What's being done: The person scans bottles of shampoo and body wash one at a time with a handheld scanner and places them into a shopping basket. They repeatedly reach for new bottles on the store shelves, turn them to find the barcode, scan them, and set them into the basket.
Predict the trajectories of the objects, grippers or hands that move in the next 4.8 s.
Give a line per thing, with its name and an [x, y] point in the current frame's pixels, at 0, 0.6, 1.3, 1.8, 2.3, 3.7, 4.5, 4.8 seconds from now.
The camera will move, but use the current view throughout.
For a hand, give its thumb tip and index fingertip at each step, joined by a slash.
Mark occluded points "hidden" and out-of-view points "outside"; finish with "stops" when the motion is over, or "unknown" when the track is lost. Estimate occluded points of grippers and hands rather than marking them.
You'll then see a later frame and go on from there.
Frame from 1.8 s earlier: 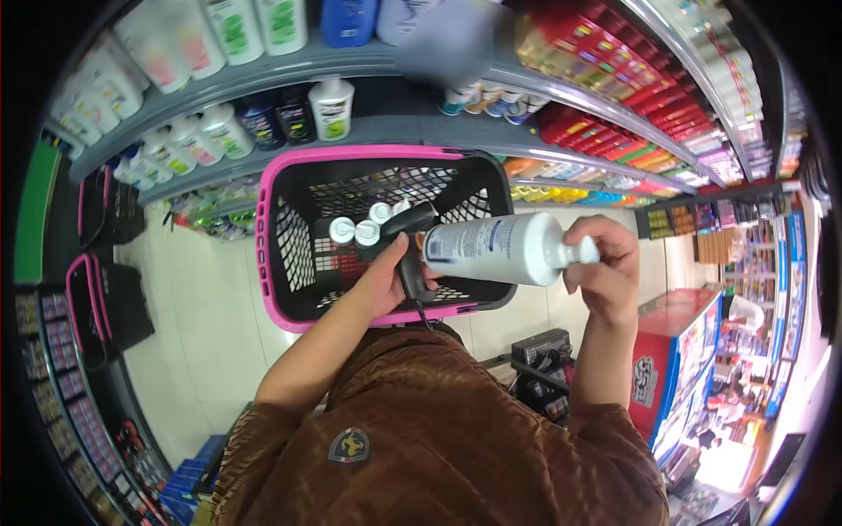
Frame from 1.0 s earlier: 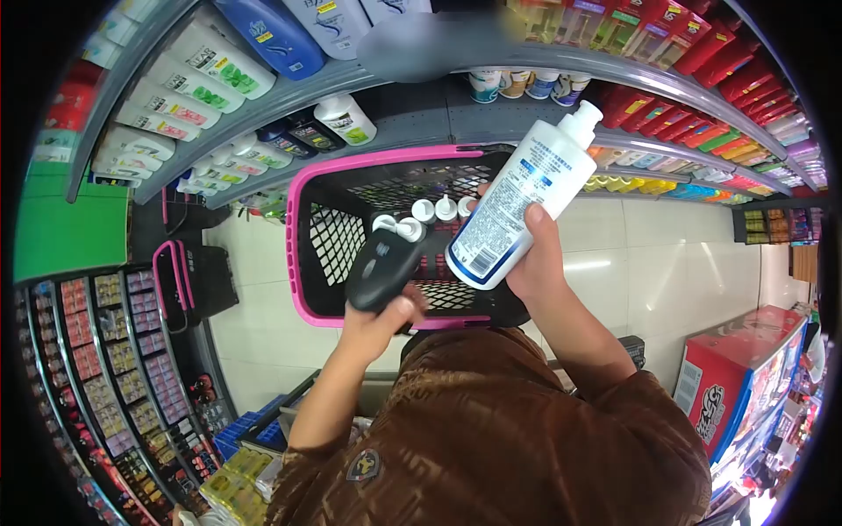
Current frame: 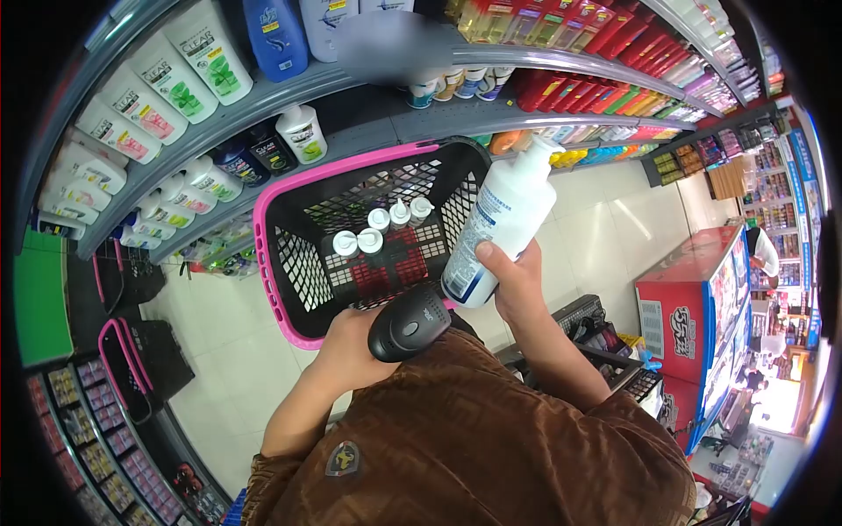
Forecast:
white pump bottle with dark blue label: [499, 227] [540, 194] [550, 123] [498, 91] [491, 91] [507, 92] stops
black handheld barcode scanner: [409, 325] [374, 258] [339, 289] stops
left hand: [407, 349]/[411, 307] [395, 272]/[396, 269] [362, 289]/[358, 285] stops
right hand: [478, 249]/[486, 212] [529, 203]/[523, 187] [528, 129]/[544, 120] [475, 94]/[503, 87] [473, 101]/[500, 84] [492, 105]/[510, 92] [496, 111]/[511, 96] [495, 117]/[507, 100]

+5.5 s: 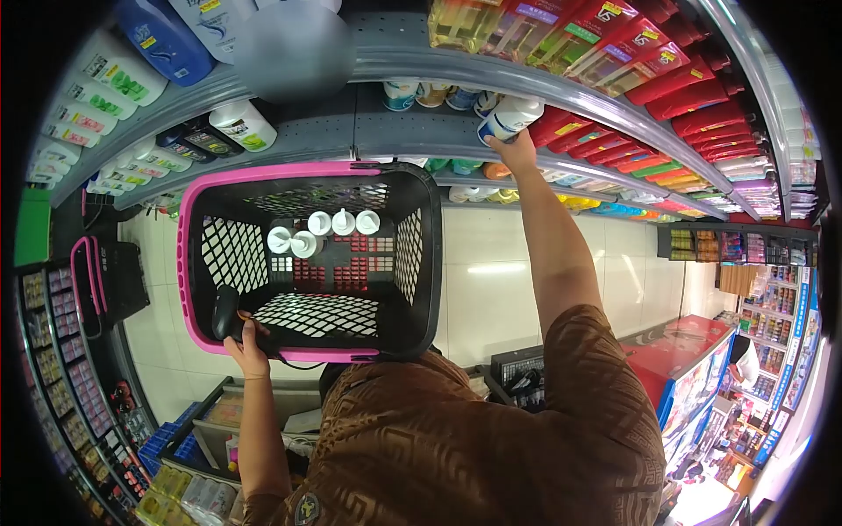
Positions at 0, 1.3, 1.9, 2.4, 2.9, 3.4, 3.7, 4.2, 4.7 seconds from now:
black handheld barcode scanner: [225, 313] [327, 291] [351, 346] [332, 376] [313, 324] [243, 361] [265, 389] [206, 433] [197, 435]
white and teal Dove pump bottle: [279, 239] [279, 239] [279, 239] [278, 240] [201, 294] [155, 360] [179, 335] [135, 358] [144, 340]
left hand: [247, 320]/[246, 313] [338, 338]/[335, 311] [264, 259]/[257, 229] [279, 243]/[278, 229] [177, 275]/[175, 259] [88, 291]/[103, 271] [143, 336]/[177, 297] [104, 330]/[142, 347] [122, 304]/[150, 336]
right hand: [486, 140]/[507, 122] [311, 331]/[319, 307] [332, 359]/[342, 351] [317, 389]/[328, 374] [293, 340]/[298, 333] [232, 394]/[241, 354] [223, 407]/[252, 364] [201, 457]/[198, 412] [197, 462]/[191, 418]

